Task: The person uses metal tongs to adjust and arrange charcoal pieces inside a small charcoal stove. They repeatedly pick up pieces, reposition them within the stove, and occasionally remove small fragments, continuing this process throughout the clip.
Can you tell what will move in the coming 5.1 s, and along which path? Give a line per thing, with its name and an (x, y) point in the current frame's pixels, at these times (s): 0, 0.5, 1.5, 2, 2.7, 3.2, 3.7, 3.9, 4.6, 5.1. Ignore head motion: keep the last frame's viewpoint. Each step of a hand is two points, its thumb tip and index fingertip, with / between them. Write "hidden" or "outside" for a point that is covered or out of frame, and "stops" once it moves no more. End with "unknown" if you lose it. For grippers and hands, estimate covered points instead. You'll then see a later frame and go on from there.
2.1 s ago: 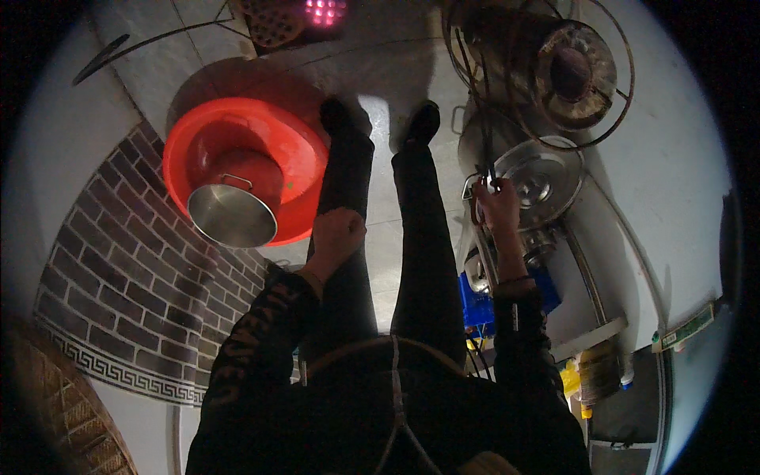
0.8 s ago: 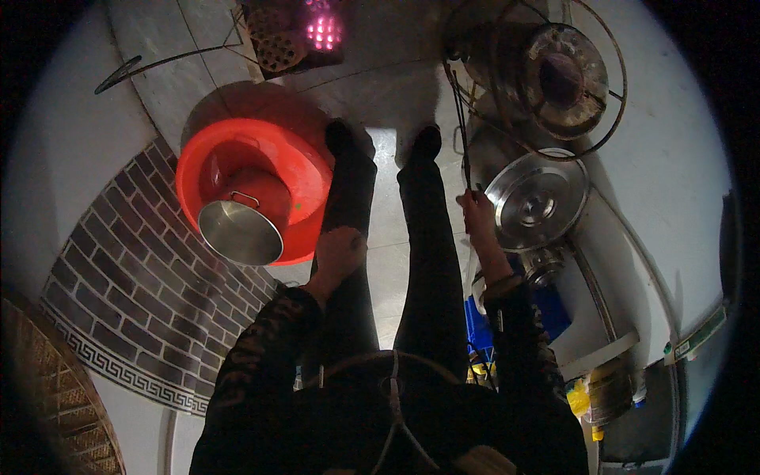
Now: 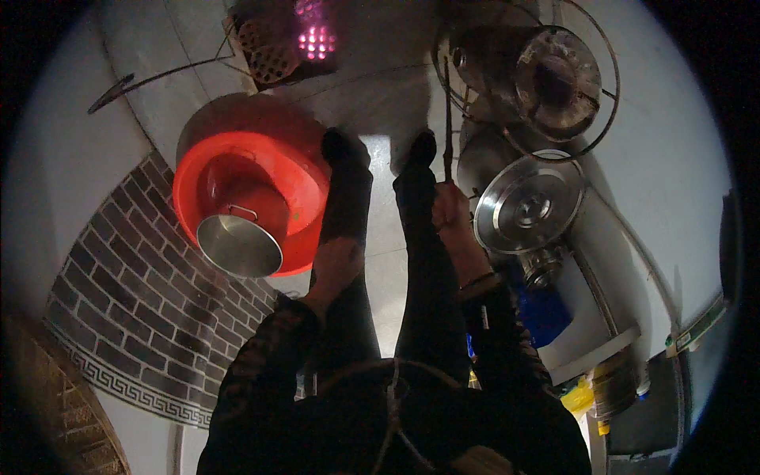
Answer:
long metal tongs with red handles: (449, 142) (445, 152) (441, 131) (372, 97) (396, 66) (371, 82) (380, 79) (367, 88) (388, 71) (366, 90)
left hand: (359, 251)/(355, 252) (358, 253)/(353, 252) (371, 206)/(373, 203) (316, 120)/(319, 121) (344, 66)/(347, 70) (314, 88)/(321, 90) (318, 87)/(330, 89) (304, 100)/(313, 102) (344, 77)/(345, 77) (319, 111)/(309, 102)
right hand: (449, 181)/(438, 190) (446, 193)/(438, 202) (427, 167)/(416, 176) (333, 120)/(332, 121) (369, 64)/(356, 70) (343, 89)/(341, 91) (351, 84)/(340, 92) (345, 102)/(341, 112) (361, 82)/(358, 81) (332, 107)/(330, 105)

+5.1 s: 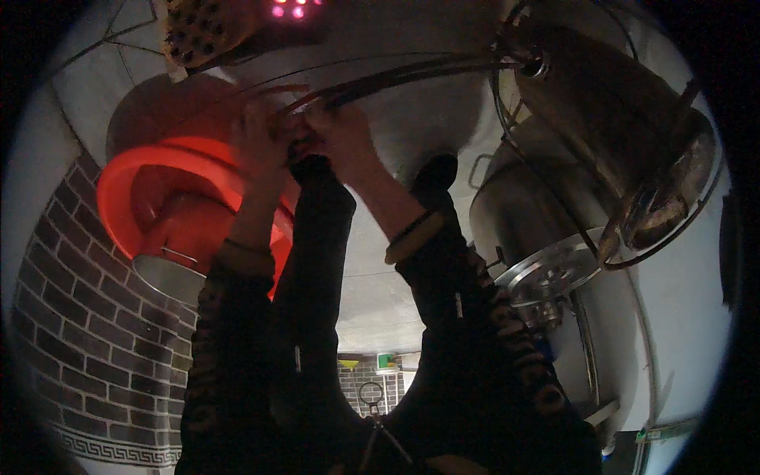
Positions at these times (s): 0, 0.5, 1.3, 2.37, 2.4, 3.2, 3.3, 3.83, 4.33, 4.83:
long metal tongs with red handles: (374, 82) (437, 57) (434, 52) (398, 74) (387, 77) (394, 77) (377, 83) (433, 58) (368, 89) (436, 260)
left hand: (286, 111)/(270, 95) (363, 46)/(358, 40) (353, 49)/(355, 39) (310, 89)/(297, 81) (298, 98)/(285, 89) (301, 101)/(297, 93) (285, 115)/(274, 99) (360, 53)/(359, 43) (278, 119)/(252, 100) (315, 384)/(305, 376)
right hand: (308, 111)/(306, 103) (396, 58)/(390, 58) (384, 58)/(378, 55) (341, 86)/(334, 90) (329, 95)/(323, 99) (336, 94)/(330, 100) (313, 107)/(308, 109) (394, 57)/(383, 58) (304, 116)/(298, 112) (348, 388)/(352, 341)

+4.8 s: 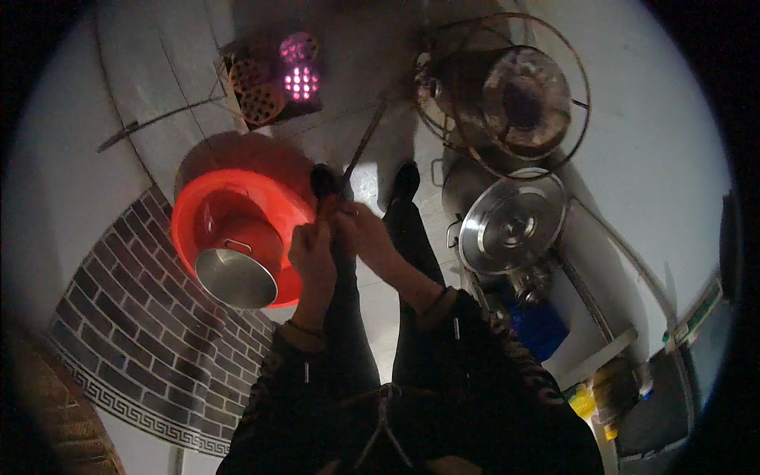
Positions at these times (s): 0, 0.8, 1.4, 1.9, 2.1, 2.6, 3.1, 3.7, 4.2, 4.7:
long metal tongs with red handles: (356, 157) (580, 239) (562, 137) (562, 148) (571, 151) (549, 135) (573, 178) (446, 169) (301, 145) (563, 232)
small pale briquette fragment: hidden hidden hidden hidden hidden hidden (557, 101) (347, 38) hidden hidden
left hand: (322, 224)/(318, 229) (458, 329)/(467, 302) (373, 303)/(346, 279) stops
right hand: (335, 216)/(339, 207) (576, 317)/(550, 303) (565, 145)/(556, 156) (573, 157)/(562, 164) (591, 168)/(570, 166) (562, 148)/(546, 140) (591, 231)/(576, 221) (510, 258)/(478, 246) (328, 159)/(326, 181) (572, 316)/(556, 301)

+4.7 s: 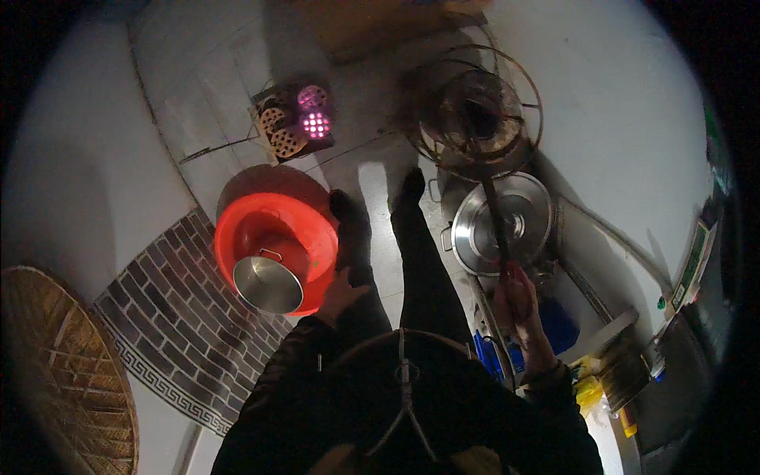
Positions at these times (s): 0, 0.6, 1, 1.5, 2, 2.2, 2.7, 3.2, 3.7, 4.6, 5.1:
long metal tongs with red handles: (492, 199) (501, 139) (492, 142) (505, 145) (497, 140) (496, 143) (501, 143) (498, 145) (502, 147) (337, 161) (305, 174)
left hand: (369, 290)/(346, 267) (374, 294)/(345, 275) (377, 292)/(345, 274) (374, 293)/(343, 275) (376, 293)/(344, 273) (375, 293)/(343, 273) (374, 294)/(344, 274) (375, 296)/(345, 277) (373, 297)/(344, 277) (358, 296)/(329, 272) (358, 300)/(329, 278)
right hand: (516, 266)/(502, 257) (515, 141)/(499, 143) (504, 150)/(495, 156) (524, 157)/(505, 162) (498, 144)/(494, 146) (504, 151)/(492, 151) (519, 157)/(501, 153) (517, 161)/(497, 150) (522, 163)/(502, 153) (382, 209)/(369, 198) (335, 192)/(330, 209)

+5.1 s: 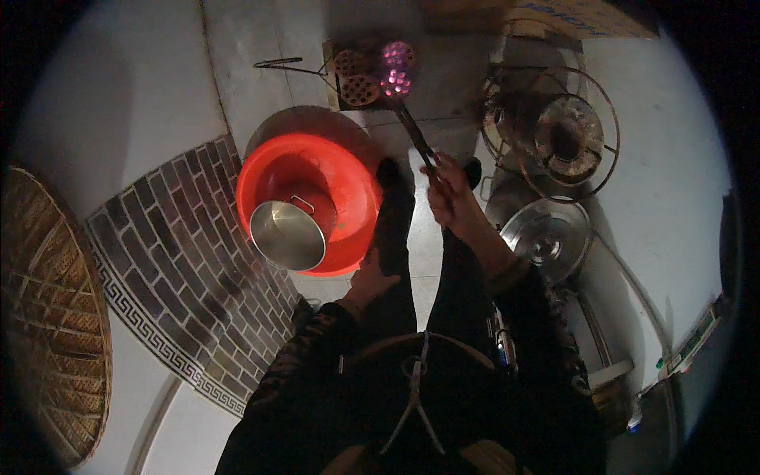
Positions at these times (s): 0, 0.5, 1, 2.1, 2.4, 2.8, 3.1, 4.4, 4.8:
long metal tongs with red handles: (413, 131) (591, 214) (589, 154) (586, 163) (575, 164) (591, 166) (576, 163) (592, 169) (585, 168)
left hand: (400, 280)/(371, 248) (409, 273)/(385, 240) (419, 276)/(391, 247) (420, 277)/(392, 244) (419, 278)/(391, 245) (420, 276)/(392, 244) (424, 276)/(396, 245) (421, 282)/(393, 251) (419, 290)/(390, 259)
right hand: (445, 163)/(429, 178) (591, 280)/(582, 264) (587, 161)/(586, 170) (589, 162)/(591, 166) (571, 166)/(572, 171) (594, 171)/(595, 181) (571, 161)/(573, 174) (592, 174)/(594, 184) (586, 171)/(587, 180)

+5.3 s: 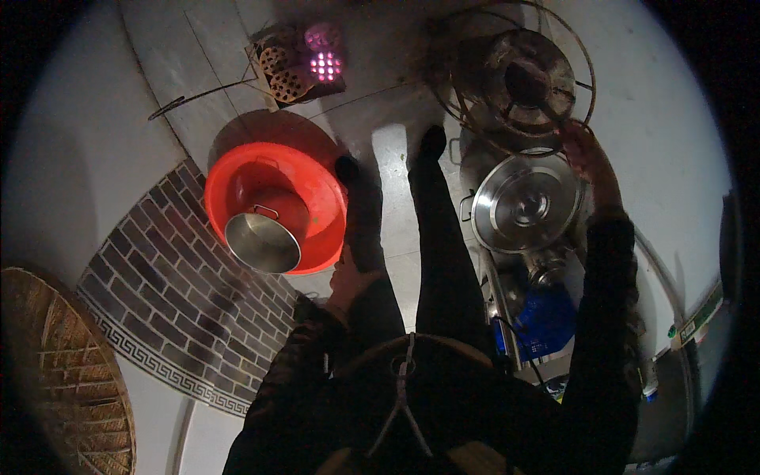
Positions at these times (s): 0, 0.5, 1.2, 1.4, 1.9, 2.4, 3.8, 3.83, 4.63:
long metal tongs with red handles: (552, 115) (454, 277) (403, 129) (398, 123) (388, 122) (373, 105) (383, 92) (384, 91) (345, 109)
left hand: (378, 276)/(343, 245) (355, 266)/(324, 234) (404, 225)/(398, 211) (408, 218)/(408, 207) (386, 216)/(385, 203) (386, 182)/(381, 175) (341, 97)/(345, 98) (340, 97)/(344, 99) (300, 133)/(294, 133)
right hand: (566, 130)/(559, 137) (480, 300)/(455, 302) (398, 152)/(389, 167) (385, 145)/(375, 152) (366, 137)/(365, 139) (342, 116)/(342, 117) (366, 106)/(367, 108) (365, 106)/(366, 109) (323, 130)/(321, 130)

